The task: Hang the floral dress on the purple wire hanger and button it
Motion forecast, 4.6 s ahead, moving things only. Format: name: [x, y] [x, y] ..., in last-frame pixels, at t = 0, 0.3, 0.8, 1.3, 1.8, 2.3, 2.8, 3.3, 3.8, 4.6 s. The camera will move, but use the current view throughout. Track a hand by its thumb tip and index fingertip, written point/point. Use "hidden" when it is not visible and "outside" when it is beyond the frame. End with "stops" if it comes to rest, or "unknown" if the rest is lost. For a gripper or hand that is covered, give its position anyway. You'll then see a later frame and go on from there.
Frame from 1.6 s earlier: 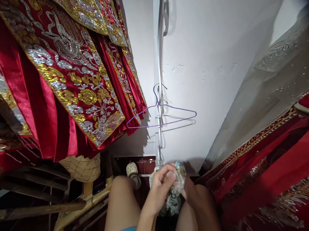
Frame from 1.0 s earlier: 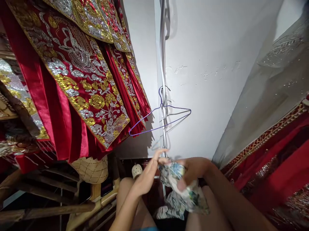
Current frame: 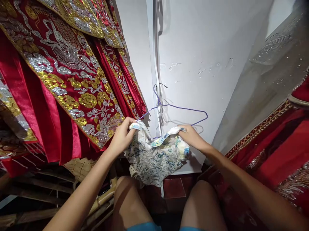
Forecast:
floral dress: [157, 157] [163, 153] [162, 154] [162, 155] [162, 149] [163, 151] [163, 153] [163, 153] [162, 155] [159, 154]
purple wire hanger: [167, 117] [166, 114] [163, 111] [160, 108] [132, 121] [156, 108] [172, 100] [161, 112] [161, 107] [166, 113]
left hand: [135, 128]/[138, 124] [140, 121]/[144, 122] unknown
right hand: [179, 133]/[176, 136] [193, 129]/[195, 109] unknown

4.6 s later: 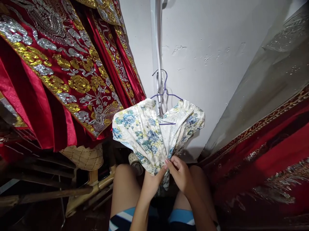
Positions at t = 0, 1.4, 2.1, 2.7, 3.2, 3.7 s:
floral dress: [157, 144] [161, 142] [161, 141] [161, 141] [159, 140] [162, 135]
left hand: [168, 166]/[162, 154] [168, 165]/[164, 163] [164, 163]/[161, 160] [167, 164]/[168, 161] [169, 164]/[171, 165] [164, 152]/[167, 152]
right hand: [166, 159]/[173, 168] [171, 160]/[173, 171] [166, 165]/[163, 161] [168, 163]/[164, 163] [171, 116]/[168, 114] [169, 102]/[165, 99]

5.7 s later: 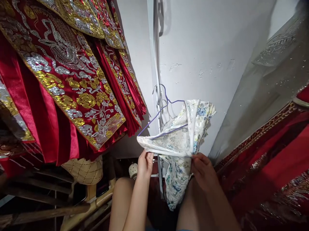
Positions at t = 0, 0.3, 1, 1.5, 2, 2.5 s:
floral dress: [180, 151] [185, 165] [167, 185] [160, 162] [163, 159] [161, 164]
right hand: [195, 160]/[193, 160] [200, 173]/[199, 173] [169, 172]/[167, 163] [170, 125]/[167, 121] [190, 132]/[192, 134] [185, 136]/[188, 137]

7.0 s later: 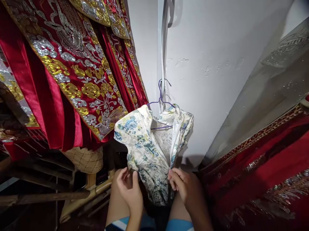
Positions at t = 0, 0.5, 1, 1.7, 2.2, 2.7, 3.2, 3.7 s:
floral dress: [154, 153] [163, 144] [159, 142] [158, 140] [169, 157] [176, 177] [168, 188] [154, 156]
left hand: [136, 171]/[129, 168] [167, 172]/[168, 178] [168, 166]/[169, 162] [118, 111]/[121, 114] [138, 148]/[139, 151] [178, 166]/[181, 171] [161, 184]/[158, 194] [129, 143]/[134, 144]
right hand: [168, 169]/[171, 183] [167, 151]/[166, 162] [167, 118]/[163, 126] [168, 141]/[170, 149] [181, 164]/[184, 179] unknown

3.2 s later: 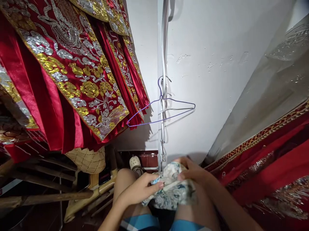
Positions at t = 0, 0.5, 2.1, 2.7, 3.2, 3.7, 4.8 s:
floral dress: [171, 188] [156, 155] [163, 152] [162, 160] [140, 178] [166, 147] [159, 148]
purple wire hanger: [162, 109] [162, 109] [162, 102] [124, 121] [128, 154] [171, 94] [168, 108]
left hand: [164, 184]/[161, 194] [131, 143]/[135, 144] [118, 121]/[128, 119] [130, 125]/[131, 123] [153, 136]/[147, 130] [136, 136]/[141, 135] [156, 165]/[142, 157]
right hand: [178, 180]/[175, 176] [175, 118]/[177, 124] [209, 116]/[200, 118] [223, 155]/[186, 157] [183, 134]/[184, 142] [215, 113]/[213, 115] [172, 162]/[171, 173]

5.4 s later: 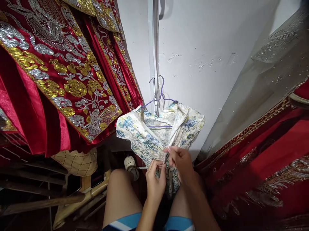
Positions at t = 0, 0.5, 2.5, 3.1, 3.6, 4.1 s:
floral dress: [159, 141] [156, 140] [166, 142] [165, 189] [166, 161] [151, 154]
right hand: [167, 146]/[165, 154] [169, 106]/[165, 111] [177, 155]/[176, 164] [168, 170]/[158, 175] [170, 121]/[166, 118] unknown

